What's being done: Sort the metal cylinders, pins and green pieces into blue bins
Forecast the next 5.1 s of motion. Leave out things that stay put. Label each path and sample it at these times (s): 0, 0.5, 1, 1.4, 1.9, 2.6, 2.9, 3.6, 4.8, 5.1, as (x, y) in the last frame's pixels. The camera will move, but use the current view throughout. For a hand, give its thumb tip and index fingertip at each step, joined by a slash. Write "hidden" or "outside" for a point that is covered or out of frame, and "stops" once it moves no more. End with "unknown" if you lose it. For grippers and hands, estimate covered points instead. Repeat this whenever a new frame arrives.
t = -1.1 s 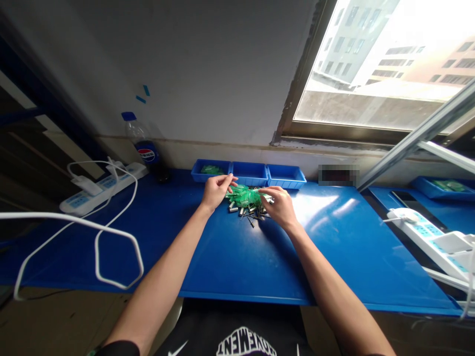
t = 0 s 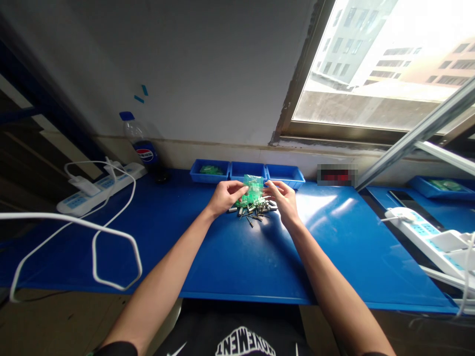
green plastic bag: (254, 185) (209, 170) hidden hidden hidden hidden hidden hidden hidden hidden
green plastic bag: hidden (261, 196) (267, 184) (258, 183) (253, 182) (211, 170) hidden hidden hidden hidden
green plastic bag: hidden hidden hidden hidden hidden hidden (254, 196) (255, 185) (212, 170) hidden
green plastic bag: hidden hidden hidden hidden hidden hidden hidden hidden (254, 195) (259, 185)
left hand: (252, 189)/(249, 193) (226, 169)/(229, 174) (238, 174)/(241, 181) (254, 189)/(251, 189) (251, 188)/(248, 193) (229, 169)/(232, 177) (231, 171)/(235, 180) (253, 193)/(250, 198) (234, 171)/(237, 180) (245, 179)/(245, 182)
right hand: (269, 182)/(266, 186) (259, 197)/(263, 194) (272, 182)/(274, 183) (266, 185)/(269, 186) (264, 185)/(264, 187) (255, 208)/(246, 195) (255, 196)/(250, 196) (264, 186)/(264, 185) (259, 192)/(258, 191) (268, 185)/(271, 183)

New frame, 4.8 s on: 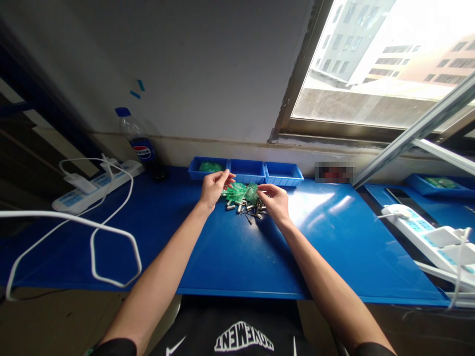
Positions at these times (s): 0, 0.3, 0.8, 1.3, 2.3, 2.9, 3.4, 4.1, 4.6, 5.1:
green plastic bag: (252, 193) (258, 182) (249, 178) (212, 165) hidden hidden hidden hidden hidden hidden
green plastic bag: hidden hidden hidden hidden (247, 187) (240, 182) (214, 168) hidden hidden hidden
green plastic bag: hidden hidden hidden hidden (209, 184) (206, 178) (204, 174) (219, 172) (213, 168) (208, 167)
left hand: (232, 169)/(235, 178) (243, 177)/(243, 180) (247, 182)/(243, 187) (231, 175)/(231, 174) (244, 179)/(243, 179) (222, 175)/(220, 175) (206, 173)/(203, 172) (218, 171)/(218, 173) (224, 190)/(226, 184) (229, 194)/(233, 182)
right hand: (257, 190)/(257, 189) (266, 183)/(269, 181) (265, 182)/(266, 177) (266, 183)/(265, 180) (254, 190)/(254, 187) (240, 184)/(242, 181) (222, 171)/(217, 172) (224, 175)/(225, 174) (217, 167)/(215, 167) (237, 164)/(232, 167)

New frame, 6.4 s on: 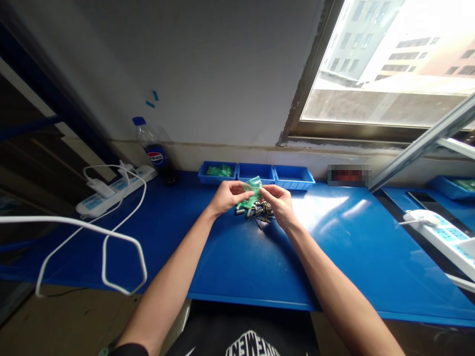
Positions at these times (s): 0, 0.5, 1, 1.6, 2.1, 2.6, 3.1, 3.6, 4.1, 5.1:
green plastic bag: (252, 187) (235, 174) (220, 170) hidden hidden hidden hidden hidden hidden hidden
green plastic bag: hidden hidden (234, 195) (247, 187) (251, 188) (221, 170) hidden hidden hidden hidden
green plastic bag: hidden hidden hidden hidden hidden (225, 200) (224, 199) (245, 194) (249, 191) (226, 172)
left hand: (257, 197)/(254, 191) (239, 178)/(235, 181) (240, 201)/(239, 190) (243, 180)/(244, 181) (257, 196)/(249, 200) (231, 174)/(229, 177) (231, 199)/(230, 189) (247, 186)/(238, 184) (249, 190)/(245, 186) (228, 187)/(230, 188)
right hand: (259, 191)/(258, 189) (264, 186)/(261, 186) (264, 185)/(260, 187) (255, 191)/(256, 184) (255, 192)/(254, 192) (262, 184)/(258, 186) (266, 183)/(259, 188) (250, 195)/(250, 192) (254, 193)/(253, 192) (229, 176)/(226, 173)

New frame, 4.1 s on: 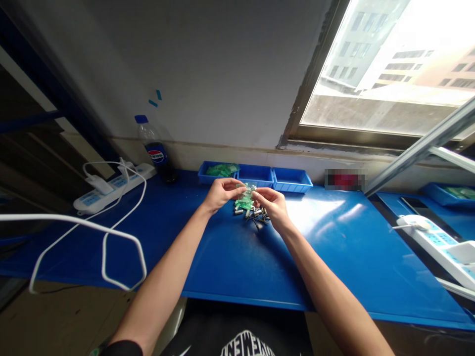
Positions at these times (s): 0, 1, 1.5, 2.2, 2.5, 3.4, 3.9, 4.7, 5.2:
green plastic bag: (249, 192) (225, 173) (222, 170) hidden hidden hidden hidden hidden hidden
green plastic bag: hidden hidden hidden (240, 185) (249, 190) (225, 169) (226, 168) (222, 170) hidden
green plastic bag: hidden hidden hidden (246, 201) (246, 201) (246, 201) (246, 201) (245, 200) (246, 185)
left hand: (249, 190)/(244, 187) (227, 188)/(230, 189) (231, 191)/(233, 191) (236, 182)/(237, 182) (247, 188)/(246, 184) (220, 181)/(231, 178) (230, 181)/(235, 174) (247, 206)/(251, 199) (241, 179)/(241, 182)
right hand: (253, 194)/(252, 193) (229, 177)/(225, 174) (225, 174)/(224, 173) (255, 190)/(256, 181) (254, 192)/(253, 191) (266, 186)/(260, 188) (259, 190)/(255, 193) (264, 187)/(260, 191) (256, 191)/(255, 185)

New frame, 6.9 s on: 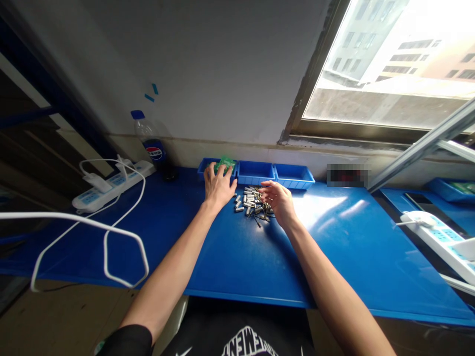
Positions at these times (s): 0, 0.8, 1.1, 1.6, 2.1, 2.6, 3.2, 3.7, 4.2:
small metal cylinder: hidden hidden (236, 194) (249, 189) (252, 188) (254, 173) stops
small metal cylinder: hidden hidden hidden hidden hidden (241, 196) (248, 187) (255, 189) hidden
left hand: (235, 179)/(233, 169) (239, 189)/(244, 190) (230, 196)/(238, 194) (250, 194)/(251, 182) (254, 196)/(254, 185) (237, 199)/(244, 193) (249, 190)/(250, 180) (256, 192)/(253, 177) (245, 195)/(246, 192)
right hand: (269, 182)/(263, 184) (269, 183)/(263, 187) (264, 186)/(261, 193) (257, 190)/(256, 185) (256, 191)/(256, 190) (261, 185)/(261, 178) (263, 186)/(262, 182) (259, 191)/(257, 188) (258, 190)/(257, 188)

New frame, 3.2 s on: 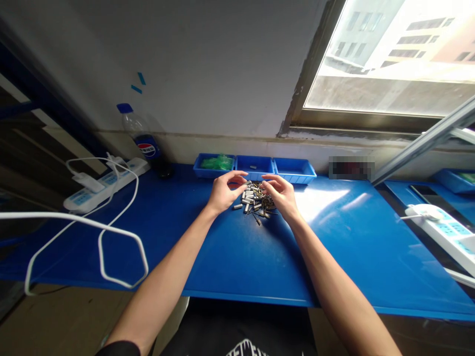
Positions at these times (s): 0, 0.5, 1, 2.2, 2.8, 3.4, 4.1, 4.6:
small metal cylinder: hidden hidden (243, 187) (252, 185) (257, 173) (257, 168) hidden hidden
small metal cylinder: hidden hidden hidden hidden hidden (242, 193) (254, 186) (257, 169)
left hand: (248, 186)/(248, 176) (256, 188)/(251, 172) (244, 191)/(245, 188) (252, 189)/(247, 187) (247, 201)/(245, 202) (240, 198)/(245, 197) (255, 193)/(249, 188) (252, 197)/(250, 198)
right hand: (262, 182)/(261, 178) (258, 187)/(256, 184) (257, 187)/(257, 184) (257, 186)/(255, 181) (259, 185)/(260, 175) (262, 183)/(260, 177) (257, 187)/(256, 185) (261, 184)/(263, 169)

